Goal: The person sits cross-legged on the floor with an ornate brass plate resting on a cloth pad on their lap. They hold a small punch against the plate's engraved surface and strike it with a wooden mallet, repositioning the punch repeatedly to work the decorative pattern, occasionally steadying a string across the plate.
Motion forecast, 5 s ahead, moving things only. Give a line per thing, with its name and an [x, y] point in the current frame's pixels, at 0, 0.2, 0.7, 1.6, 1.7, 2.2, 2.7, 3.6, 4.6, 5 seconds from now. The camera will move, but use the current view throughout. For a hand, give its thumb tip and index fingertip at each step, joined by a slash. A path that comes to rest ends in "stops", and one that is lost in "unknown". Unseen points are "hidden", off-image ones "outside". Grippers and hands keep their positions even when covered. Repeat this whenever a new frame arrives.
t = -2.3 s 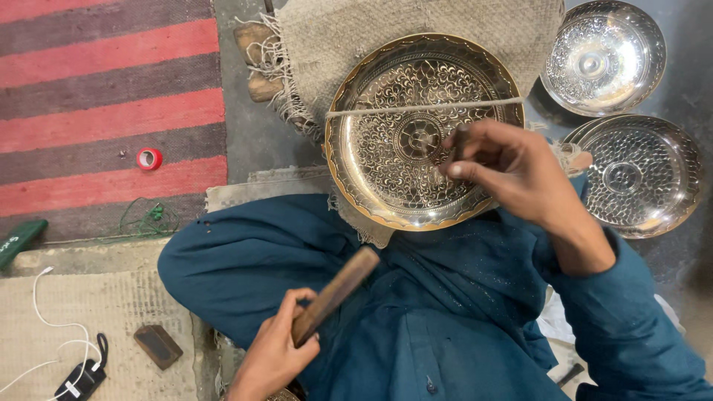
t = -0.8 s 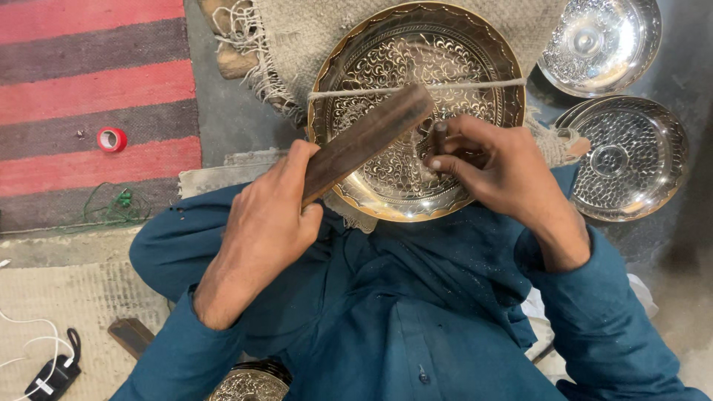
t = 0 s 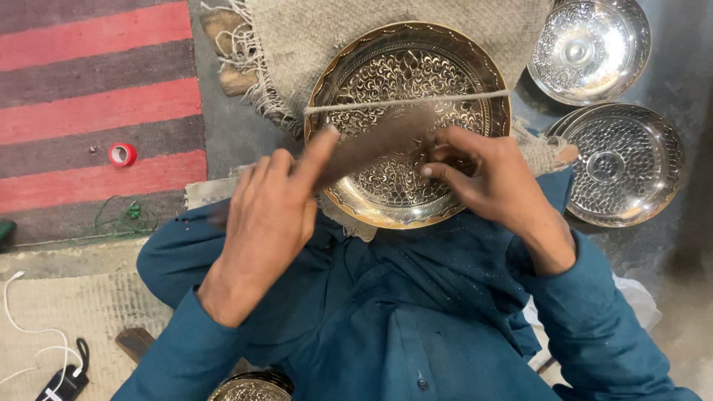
wooden mallet stick: [334, 165] [336, 152] [329, 163] [329, 165] [326, 157] [321, 150] [346, 142] [361, 111] [375, 81] [352, 123]
small metal punch: [429, 150] [427, 149] [423, 151] [421, 152] [418, 148] [416, 150] [445, 156] [470, 149] [444, 162] [437, 160]
left hand: [309, 195]/[321, 120] [314, 196]/[316, 120] [297, 191]/[318, 124] [296, 194]/[322, 132] [297, 192]/[311, 122] [292, 187]/[312, 118] [308, 184]/[329, 113] [309, 158]/[340, 82] [307, 132]/[363, 66] [307, 156]/[341, 87]
right hand: [429, 173]/[427, 143] [427, 174]/[424, 144] [425, 173]/[424, 144] [420, 171]/[422, 147] [423, 170]/[421, 145] [421, 171]/[419, 149] [437, 170]/[445, 147] [459, 162]/[463, 146] [431, 176]/[445, 146] [429, 176]/[437, 145]

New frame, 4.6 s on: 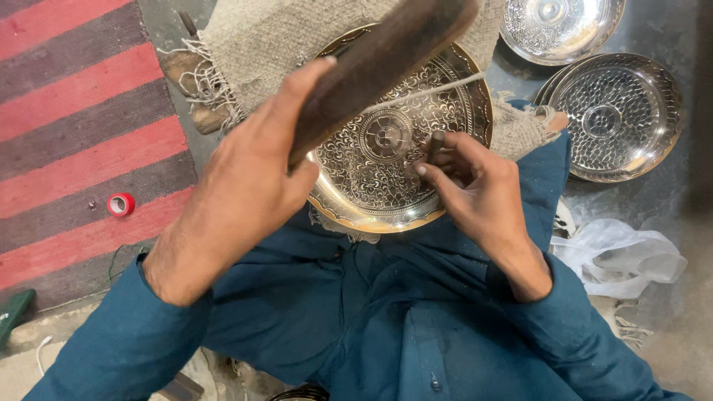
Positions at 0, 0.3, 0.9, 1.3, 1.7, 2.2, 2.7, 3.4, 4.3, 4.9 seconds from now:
wooden mallet stick: [345, 89] [332, 135] [307, 161] [309, 158] [309, 155] [317, 127] [312, 151] [304, 214] [344, 293] [364, 332]
small metal punch: [433, 153] [426, 152] [424, 154] [422, 153] [422, 150] [420, 150] [422, 155] [515, 125] [536, 70] [524, 70]
left hand: [289, 153]/[330, 78] [294, 176]/[313, 103] [280, 173]/[319, 113] [279, 170]/[315, 114] [281, 167]/[312, 111] [295, 177]/[297, 101] [281, 167]/[316, 108] [285, 259]/[292, 190] [370, 221]/[359, 219] [302, 180]/[295, 160]
right hand: [423, 169]/[432, 137] [421, 170]/[423, 138] [419, 168]/[422, 135] [416, 167]/[420, 135] [418, 167]/[421, 136] [417, 167]/[421, 134] [417, 168]/[420, 142] [503, 131]/[511, 107] [526, 77]/[531, 59] [511, 76]/[513, 56]

